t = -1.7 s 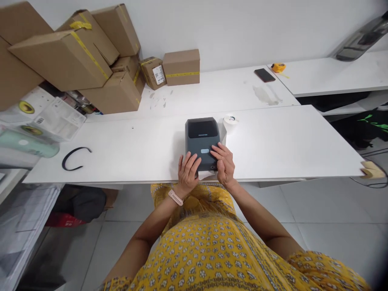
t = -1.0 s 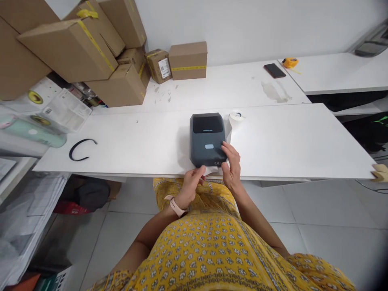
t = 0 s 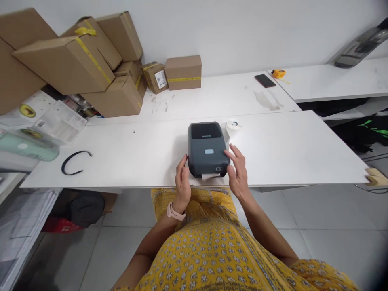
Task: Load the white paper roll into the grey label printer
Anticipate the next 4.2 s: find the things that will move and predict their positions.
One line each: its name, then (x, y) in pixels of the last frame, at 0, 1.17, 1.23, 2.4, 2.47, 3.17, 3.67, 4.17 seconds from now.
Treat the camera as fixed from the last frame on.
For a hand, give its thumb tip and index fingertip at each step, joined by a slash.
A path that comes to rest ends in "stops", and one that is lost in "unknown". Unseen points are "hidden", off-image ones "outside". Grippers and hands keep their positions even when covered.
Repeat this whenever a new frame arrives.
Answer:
grey label printer: (207, 150) (207, 132) stops
large white paper roll: (233, 129) (233, 129) (233, 129) (233, 129) (233, 129) (233, 124) (204, 144) (201, 145)
small white paper roll: hidden (205, 150) (205, 150) (246, 141) (245, 142) (242, 145) stops
left hand: (186, 166)/(187, 155) (199, 138)/(192, 128) (198, 138)/(192, 129) (193, 138)/(188, 127) stops

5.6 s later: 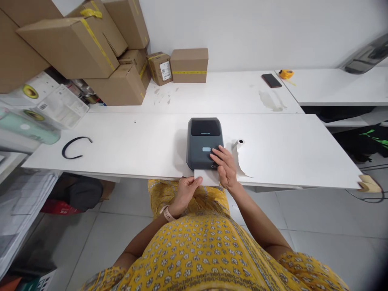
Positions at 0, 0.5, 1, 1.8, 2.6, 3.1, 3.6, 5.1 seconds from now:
grey label printer: (205, 144) (206, 142) (206, 142) (206, 143) (205, 144) (205, 137) (205, 126) (206, 126)
large white paper roll: hidden hidden hidden hidden hidden (204, 141) (204, 141) (238, 118)
left hand: (200, 177)/(197, 187) (197, 155)/(188, 144) (192, 168)/(187, 163) (193, 173)/(192, 181) (185, 158)/(186, 147) (175, 128)/(177, 121) (195, 136)/(188, 128) (190, 145)/(188, 126)
right hand: (219, 167)/(208, 155) (221, 168)/(212, 157) (225, 167)/(217, 152) (214, 161)/(206, 153) (222, 164)/(218, 145) (229, 117)/(221, 92) (224, 49)/(215, 62) (237, 125)/(236, 109)

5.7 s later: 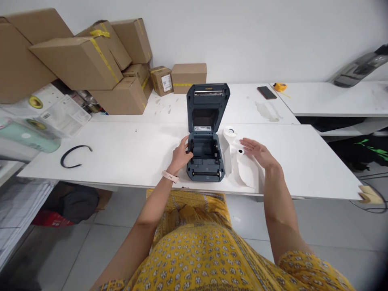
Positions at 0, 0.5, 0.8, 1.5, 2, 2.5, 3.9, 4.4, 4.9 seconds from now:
grey label printer: (206, 136) (206, 134) (206, 135) (206, 136) (206, 136) (206, 137) (206, 153) stops
small white paper roll: (240, 153) (226, 142) (204, 153) stops
left hand: (190, 154)/(189, 136) (190, 154)/(189, 136) (190, 154)/(190, 138) (193, 168)/(206, 157) (204, 179)/(210, 180) (206, 184)/(210, 184) (193, 184)/(196, 194) (205, 186)/(197, 196) (183, 173)/(184, 163)
right hand: (243, 149)/(242, 138) (228, 155)/(221, 143) (202, 155)/(199, 152) (202, 154)/(202, 155) (200, 156)/(201, 157) (229, 87)/(216, 87) (223, 182)/(221, 164) (218, 174)/(211, 163) (213, 171)/(207, 162)

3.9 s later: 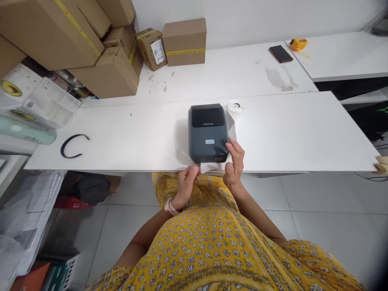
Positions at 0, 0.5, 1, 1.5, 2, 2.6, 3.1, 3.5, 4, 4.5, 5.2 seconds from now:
grey label printer: (208, 133) (208, 134) (208, 134) (209, 125) (208, 113) stops
large white paper roll: (235, 109) (235, 109) (235, 109) (235, 109) (235, 109) (235, 109) (235, 109) (235, 109) (235, 109) (232, 109) (204, 130)
small white paper roll: (205, 136) (205, 136) (205, 136) (205, 136) (205, 136) (205, 134) (205, 129) (256, 131) (249, 133) stops
left hand: (196, 167)/(199, 177) (209, 168)/(201, 178) (184, 157)/(185, 146) (184, 127)/(184, 116) (196, 133)/(190, 121) (191, 135)/(188, 117) (190, 135)/(190, 118) (190, 135)/(191, 119) (190, 134)/(189, 118) (191, 134)/(187, 119) (193, 131)/(189, 119)
right hand: (228, 164)/(226, 144) (222, 156)/(214, 144) (217, 152)/(210, 143) (241, 110)/(244, 79) (225, 60)/(233, 38) (202, 133)/(203, 135) (206, 136)/(201, 133) (251, 136)/(250, 130) (239, 120)/(242, 103) (233, 120)/(226, 110) (202, 139)/(198, 126)

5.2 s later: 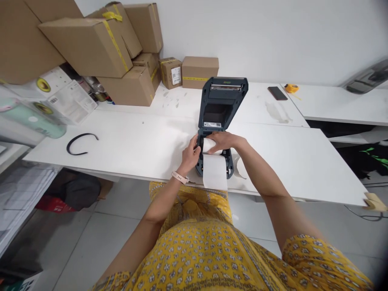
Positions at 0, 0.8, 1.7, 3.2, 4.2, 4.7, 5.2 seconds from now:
grey label printer: (217, 132) (217, 137) (218, 149) (217, 150) (219, 149) (217, 132) (217, 130)
left hand: (201, 145)/(198, 134) (206, 181)/(212, 182) (208, 178)/(211, 164) (210, 184)/(205, 189) (192, 161)/(196, 148) (201, 147)/(198, 141) (201, 150)/(199, 138)
right hand: (208, 154)/(206, 141) (246, 103)/(229, 100) (233, 180)/(225, 166) (230, 170)/(221, 160) (243, 170)/(238, 148) (253, 83)/(242, 70) (228, 120)/(221, 119)

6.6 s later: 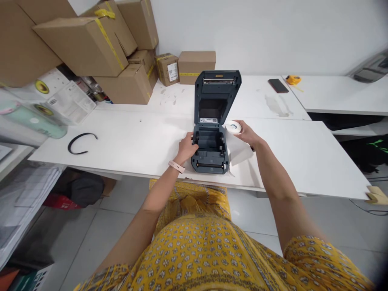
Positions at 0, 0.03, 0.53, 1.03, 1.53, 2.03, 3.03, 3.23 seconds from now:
grey label printer: (212, 126) (212, 126) (212, 126) (213, 125) (213, 125) (213, 125) (212, 126) (211, 139)
small white paper roll: (252, 149) (252, 149) (251, 150) (284, 156) (208, 147) (211, 148) (208, 147) (208, 147)
left hand: (195, 146)/(195, 134) (195, 146)/(195, 134) (194, 146)/(195, 133) (195, 146)/(196, 133) (195, 145)/(195, 133) (201, 165)/(210, 151) (209, 176)/(211, 178) (207, 176)/(211, 177)
right hand: (229, 134)/(232, 121) (230, 134)/(232, 121) (242, 157)/(242, 150) (278, 166)/(251, 149) (203, 147)/(204, 146) (204, 146)/(206, 148) (243, 59)/(222, 68) (238, 116)/(223, 114)

